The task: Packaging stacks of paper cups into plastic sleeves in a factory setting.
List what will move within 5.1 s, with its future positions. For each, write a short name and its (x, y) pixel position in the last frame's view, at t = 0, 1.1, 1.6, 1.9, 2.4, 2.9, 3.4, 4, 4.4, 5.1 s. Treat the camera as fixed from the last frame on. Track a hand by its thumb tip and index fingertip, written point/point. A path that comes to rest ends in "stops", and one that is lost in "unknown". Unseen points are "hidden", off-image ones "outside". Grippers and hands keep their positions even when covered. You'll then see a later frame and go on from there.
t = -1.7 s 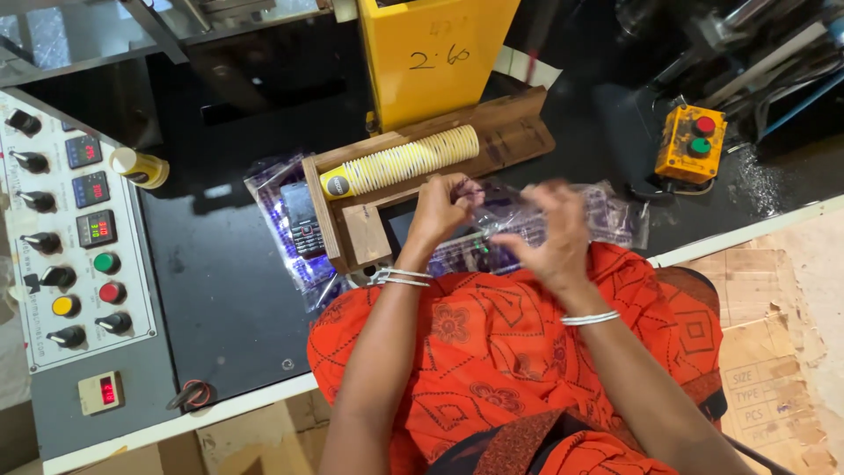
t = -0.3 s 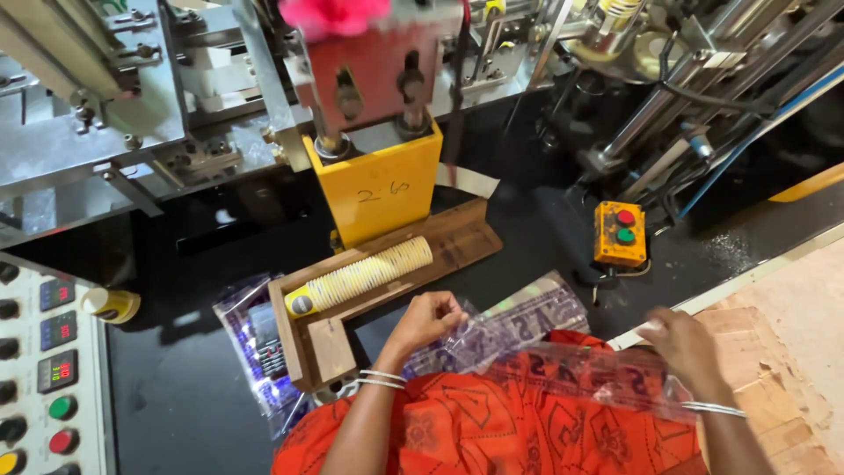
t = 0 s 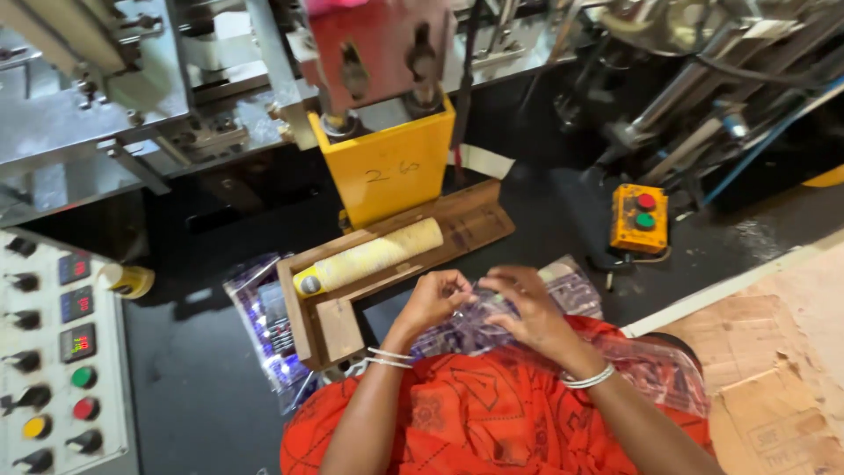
stack of yellow paper cups: (368, 257) (368, 257) (368, 257) (368, 257) (368, 257) (368, 257) (368, 257) (397, 240) (398, 245) (385, 246)
stack of yellow paper cups: hidden hidden hidden hidden (507, 252) (450, 263) (431, 271) stops
clear purple-printed plastic sleeve: (587, 350) (562, 313) (555, 308) (562, 317) (551, 322) (571, 325) (573, 318) (570, 310) (578, 316) (576, 308)
short stack of yellow paper cups: hidden hidden hidden hidden hidden hidden (505, 222) (463, 217) (470, 218) (492, 251)
left hand: (472, 297)/(466, 297) (467, 288)/(461, 292) (470, 287)/(465, 287) (471, 291)/(464, 294) (475, 344)/(475, 342) (462, 303)/(461, 299) (473, 299)/(467, 293) (463, 267)/(456, 264) (467, 275)/(460, 272) (502, 322)/(498, 316)

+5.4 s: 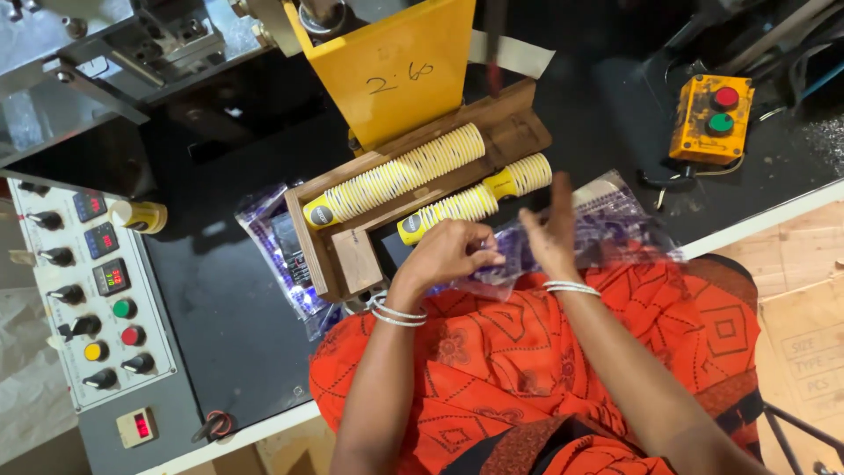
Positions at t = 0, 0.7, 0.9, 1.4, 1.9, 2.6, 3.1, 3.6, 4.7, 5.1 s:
stack of yellow paper cups: (394, 175) (394, 175) (394, 175) (424, 165) (538, 331) (538, 373) (573, 380) (552, 328) (535, 320) (485, 231)
stack of yellow paper cups: (448, 212) (431, 223) (415, 243) stops
clear purple-printed plastic sleeve: (587, 251) (502, 257) (491, 257) (437, 220) (458, 260) (542, 274) (508, 296) (561, 324) (546, 346) (495, 266)
left hand: (497, 262)/(489, 258) (433, 252)/(420, 246) (447, 251)/(433, 245) (382, 201)/(374, 210) (463, 239)/(455, 238) (472, 286)/(488, 271) (500, 303)/(501, 299) (570, 435)/(576, 436) (483, 317)/(482, 320) (476, 292)/(523, 255)
right hand: (522, 210)/(558, 171) (497, 204)/(495, 198) (489, 210)/(511, 179) (473, 175)/(481, 118) (582, 304)/(524, 292) (575, 356)/(511, 337) (600, 363)/(531, 331) (568, 351)/(559, 334) (601, 272)/(597, 247) (566, 311)/(537, 263)

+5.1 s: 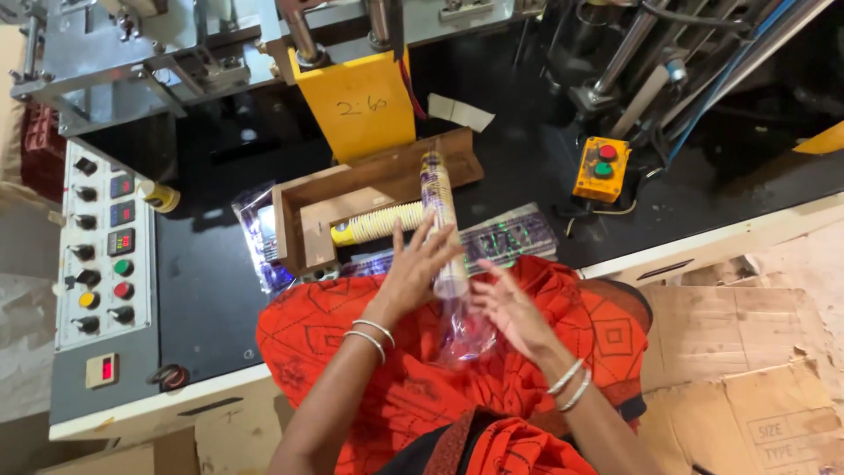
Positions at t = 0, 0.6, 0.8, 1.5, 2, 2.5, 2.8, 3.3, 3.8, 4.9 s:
stack of yellow paper cups: (442, 224) (505, 259) (501, 279) (531, 386) (490, 279) (600, 339) (589, 292) (507, 232) (510, 360) (492, 300)
clear purple-printed plastic sleeve: (448, 253) (514, 255) (508, 279) (552, 367) (511, 240) (600, 330) (589, 285) (507, 225) (512, 343) (488, 294)
left hand: (433, 274)/(468, 242) (498, 322)/(496, 235) (514, 342)/(518, 218) (495, 442)/(512, 406) (452, 178)/(453, 181) (536, 303)/(544, 257) (547, 306)/(551, 318) (457, 183)/(476, 230) (540, 303)/(537, 311) (498, 287)/(470, 285)
right hand: (495, 281)/(484, 258) (559, 257)/(563, 242) (559, 254)/(549, 261) (669, 339)/(643, 309) (615, 245)/(631, 239) (616, 291)/(622, 281) (585, 195)/(588, 189) (552, 195)/(550, 192) (529, 277)/(516, 266) (476, 326)/(489, 255)

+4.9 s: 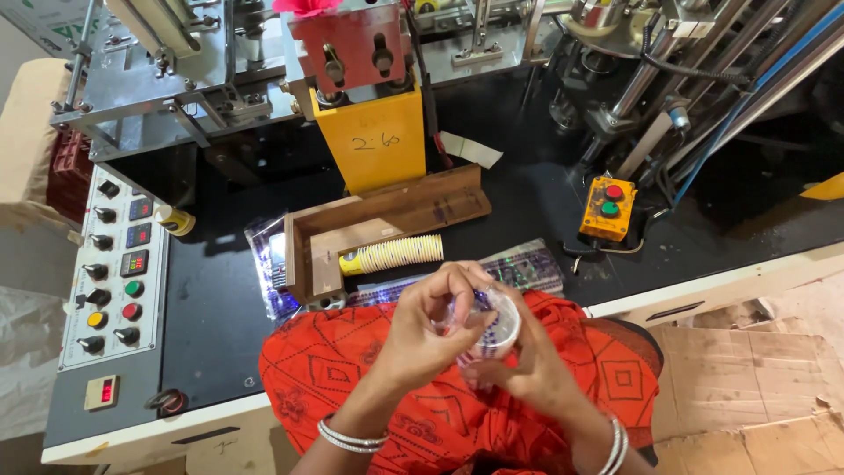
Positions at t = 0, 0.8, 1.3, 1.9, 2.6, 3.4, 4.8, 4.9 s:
stack of yellow paper cups: (485, 336) (476, 370) (492, 319) (285, 325) (298, 320) hidden hidden hidden
stack of yellow paper cups: (392, 255) (392, 255) (392, 255) (389, 265) (387, 229) (363, 244) stops
clear purple-printed plastic sleeve: (483, 330) (478, 363) (495, 314) (285, 325) (298, 320) hidden hidden hidden
left hand: (491, 323)/(462, 319) (479, 339)/(476, 321) (430, 367)/(426, 290) (310, 335)/(308, 310) (320, 335)/(320, 304) unknown
right hand: (470, 362)/(486, 291) (515, 340)/(517, 347) (578, 278)/(576, 294) (418, 288)/(420, 244) (423, 236)/(450, 221) (560, 295)/(580, 273) (452, 346)/(448, 335) (452, 351)/(449, 340)

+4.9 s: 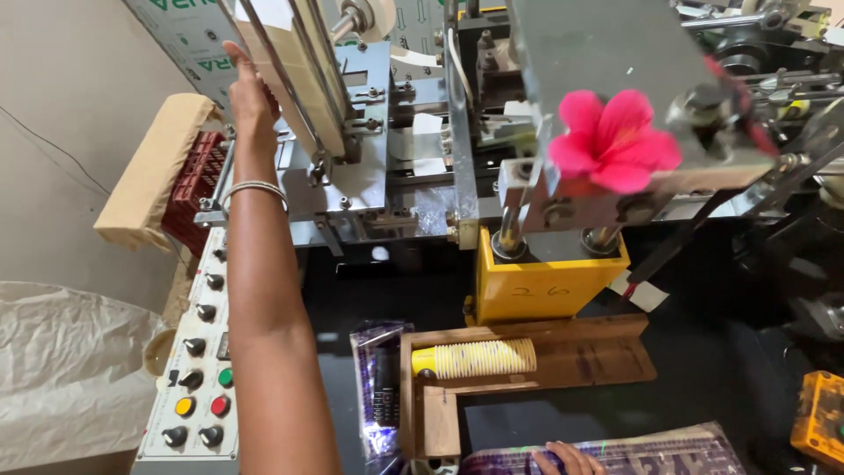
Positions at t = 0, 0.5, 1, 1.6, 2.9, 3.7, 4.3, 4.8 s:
clear purple-printed plastic sleeve: hidden hidden hidden hidden (650, 455) (645, 464) (639, 473) (629, 462)
left hand: (222, 44)/(254, 89) (224, 56)/(259, 98) (209, 61)/(245, 67) (219, 75)/(231, 74) outside/(624, 446) (652, 442)/(643, 423) (638, 451)/(633, 440) (634, 429)/(633, 423)
right hand: (539, 467)/(536, 452) (542, 467)/(540, 452) (547, 467)/(542, 451) (546, 468)/(540, 452) outside (654, 462)/(662, 463) (652, 451)/(664, 436) (650, 431)/(652, 427)

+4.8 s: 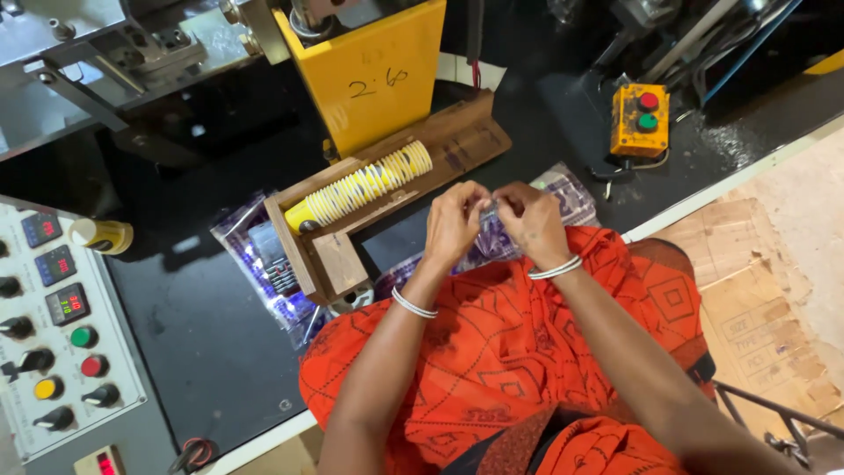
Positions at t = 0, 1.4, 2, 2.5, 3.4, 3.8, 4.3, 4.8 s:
clear purple-printed plastic sleeve: (491, 231) (461, 219) (447, 207) (502, 222) (546, 218) (542, 212) (545, 187) (509, 215)
stack of yellow paper cups: hidden hidden hidden hidden outside outside outside (494, 158)
left hand: (487, 202)/(485, 197) (435, 176)/(432, 180) (274, 153)/(282, 157) (466, 212)/(463, 217) (452, 202)/(449, 204) (448, 204)/(445, 207) (461, 189)/(457, 195) (474, 241)/(482, 236)
right hand: (500, 198)/(501, 194) (506, 203)/(497, 198) (617, 204)/(618, 205) (495, 246)/(487, 194) (644, 31)/outside outside outside (465, 195)/(470, 179)

